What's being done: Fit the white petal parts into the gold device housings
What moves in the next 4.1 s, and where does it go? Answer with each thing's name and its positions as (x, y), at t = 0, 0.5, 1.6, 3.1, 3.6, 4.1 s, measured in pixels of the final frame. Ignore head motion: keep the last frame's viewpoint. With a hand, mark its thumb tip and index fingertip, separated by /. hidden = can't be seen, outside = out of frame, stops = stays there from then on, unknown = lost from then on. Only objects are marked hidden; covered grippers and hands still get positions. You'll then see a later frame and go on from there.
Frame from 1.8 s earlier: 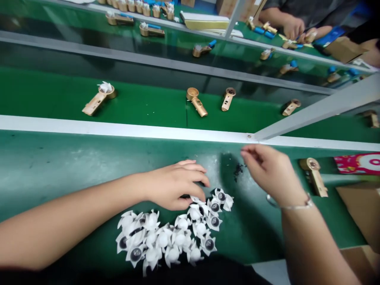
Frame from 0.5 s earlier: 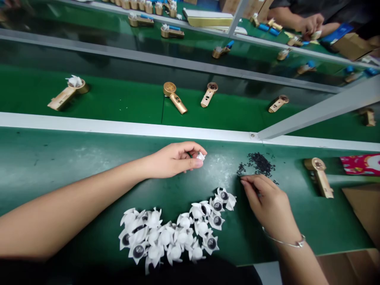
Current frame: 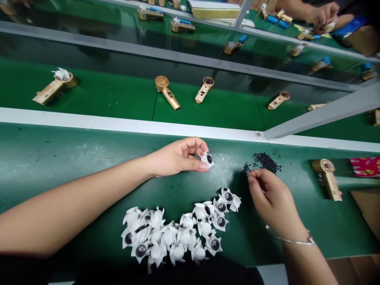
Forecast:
gold device housing: (205, 89) (205, 89) (205, 89) (166, 117) (186, 103) (68, 87)
white petal part: (207, 160) (206, 164) (183, 131) (177, 122) (179, 102) (52, 79)
left hand: (207, 170)/(205, 155) (211, 180)/(205, 161) (195, 138)/(187, 132) (187, 128)/(183, 119) (156, 181)/(176, 146) (159, 216)/(168, 196)
right hand: (250, 178)/(247, 180) (216, 163)/(215, 167) (188, 83)/(205, 69) (205, 135)/(202, 138) (195, 115)/(200, 111) (257, 179)/(253, 175)

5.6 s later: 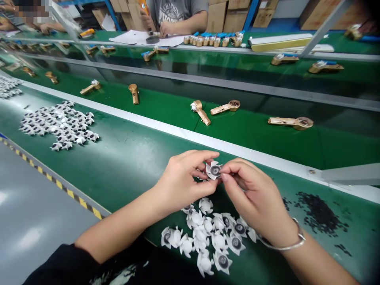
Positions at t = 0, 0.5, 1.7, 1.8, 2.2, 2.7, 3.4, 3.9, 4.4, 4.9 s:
gold device housing: (226, 107) (226, 107) (221, 112) (230, 134) (225, 160) (227, 164) (237, 163) (239, 169) (238, 167) (219, 121)
white petal part: (214, 169) (221, 179) (220, 157) (224, 157) (235, 156) (234, 156) (243, 158) (245, 161) (238, 159) (208, 124)
left hand: (216, 181)/(220, 159) (225, 180)/(223, 173) (199, 155)/(195, 143) (202, 164)/(197, 145) (209, 173)/(206, 153) (206, 169)/(202, 156) (203, 167)/(205, 154) (201, 167)/(208, 162) (208, 170)/(206, 141) (206, 180)/(210, 171)
right hand: (225, 176)/(221, 179) (230, 175)/(226, 179) (215, 115)/(220, 93) (224, 131)/(229, 109) (222, 165)/(214, 136) (222, 172)/(209, 143) (224, 173)/(220, 139) (223, 174)/(221, 141) (221, 169)/(210, 140) (277, 170)/(277, 164)

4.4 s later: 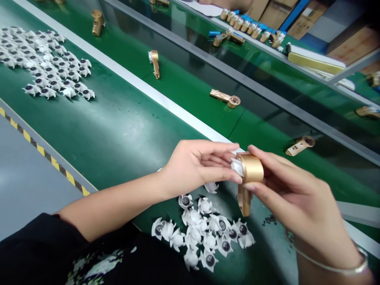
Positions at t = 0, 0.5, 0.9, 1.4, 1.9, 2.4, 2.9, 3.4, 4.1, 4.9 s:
gold device housing: (249, 176) (189, 77) stops
gold device housing: (225, 98) (225, 98) (225, 98) (225, 98) (225, 98) (225, 98) (179, 69) (239, 137) (245, 174) (240, 186)
white petal part: (238, 165) (217, 121) (217, 121) (217, 121) (217, 121) (217, 121) hidden hidden hidden hidden
white petal part: hidden (200, 171) (190, 162) (195, 165) (225, 190) (222, 174) (216, 156) (210, 136) (227, 167) (228, 174)
left hand: (242, 179)/(242, 144) (213, 180)/(217, 171) (209, 174)/(213, 160) (209, 174)/(207, 163) (238, 210)/(241, 193) (238, 187)/(231, 175) (209, 140)/(209, 131) (230, 155)/(216, 121) (240, 188)/(246, 155) (236, 193)/(251, 160)
right hand: (247, 179)/(250, 144) (285, 189)/(284, 183) (282, 237)/(278, 231) (271, 229)/(266, 224) (252, 201)/(247, 206) (248, 201)/(237, 184) (180, 68)/(184, 66) (241, 146)/(252, 128) (249, 183)/(252, 149) (249, 190)/(249, 152)

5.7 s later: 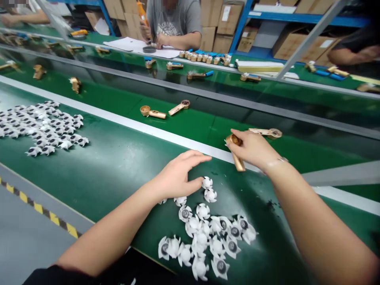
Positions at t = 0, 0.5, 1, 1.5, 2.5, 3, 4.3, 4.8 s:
gold device housing: (236, 150) (162, 122) stops
gold device housing: (179, 107) (179, 107) (179, 107) (179, 107) (145, 102) (196, 130) (241, 150) (222, 138)
white petal part: (228, 142) (206, 139) (206, 139) (206, 139) hidden hidden hidden hidden
white petal part: (207, 183) (206, 181) (206, 170) (218, 187) (174, 142) (172, 138) (231, 141) (214, 139)
white petal part: (162, 200) (162, 200) (162, 200) (162, 200) (162, 200) (162, 200) (162, 200) (158, 193)
left hand: (204, 180)/(213, 157) (207, 185)/(212, 181) (211, 176)/(209, 168) (224, 205)/(216, 183) (174, 153)/(169, 142) (169, 143)/(165, 130) (176, 176)/(180, 156) (161, 198)/(163, 188)
right hand: (227, 145)/(228, 133) (289, 221)/(286, 220) (287, 219)/(280, 219) (228, 186)/(223, 188) (138, 98)/(140, 93) (181, 136)/(183, 117) (227, 143)/(228, 133) (279, 208)/(275, 207)

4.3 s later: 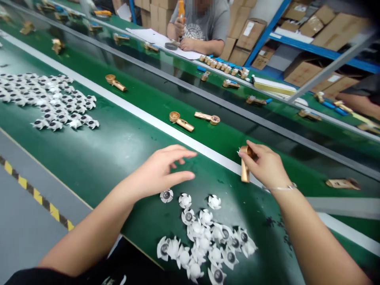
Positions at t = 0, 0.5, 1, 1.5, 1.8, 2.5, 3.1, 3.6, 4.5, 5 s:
gold device housing: (245, 162) (228, 146) stops
gold device housing: (207, 118) (207, 118) (207, 118) (207, 118) (207, 118) (207, 118) (171, 98) (226, 165) (223, 174) (231, 182)
white petal part: (240, 152) (222, 147) (222, 147) (222, 147) (222, 147) (222, 147) hidden hidden hidden hidden
white petal part: (167, 195) (168, 190) (191, 174) (228, 202) (226, 197) (217, 176) (205, 153) (218, 163) (216, 174) (222, 179)
left hand: (192, 177)/(196, 157) (166, 195)/(169, 185) (198, 184)/(194, 173) (231, 215)/(232, 201) (228, 209)/(230, 196) (214, 179)/(214, 171) (202, 147)/(191, 141) (213, 171)/(215, 146) (217, 180)/(219, 162) (221, 185)/(224, 169)
right hand: (238, 154)/(240, 144) (281, 225)/(276, 223) (266, 229)/(262, 230) (240, 201)/(238, 206) (237, 196)/(236, 199) (227, 185)/(215, 172) (175, 107)/(177, 104) (225, 176)/(226, 150) (227, 184)/(214, 157) (228, 186)/(223, 155)

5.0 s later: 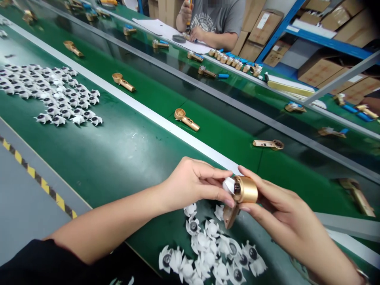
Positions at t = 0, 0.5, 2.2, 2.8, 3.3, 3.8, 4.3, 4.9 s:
gold device housing: (242, 194) (252, 199) (234, 153) stops
gold device housing: (268, 144) (268, 144) (268, 144) (268, 144) (268, 144) (268, 144) (216, 107) (275, 204)
white petal part: (229, 186) (237, 192) (225, 147) (225, 147) (225, 147) (225, 147) hidden hidden
white petal part: (190, 209) (190, 209) hidden (239, 204) (238, 205) (227, 174) (221, 160) (231, 180)
left hand: (237, 204)/(239, 183) (237, 212)/(242, 189) unknown
right hand: (242, 202)/(239, 167) (250, 213)/(248, 173) (289, 244)/(286, 244) (251, 213)/(249, 215) (250, 209)/(245, 211) (244, 163)/(241, 149) (215, 111)/(221, 104) (248, 199)/(251, 170)

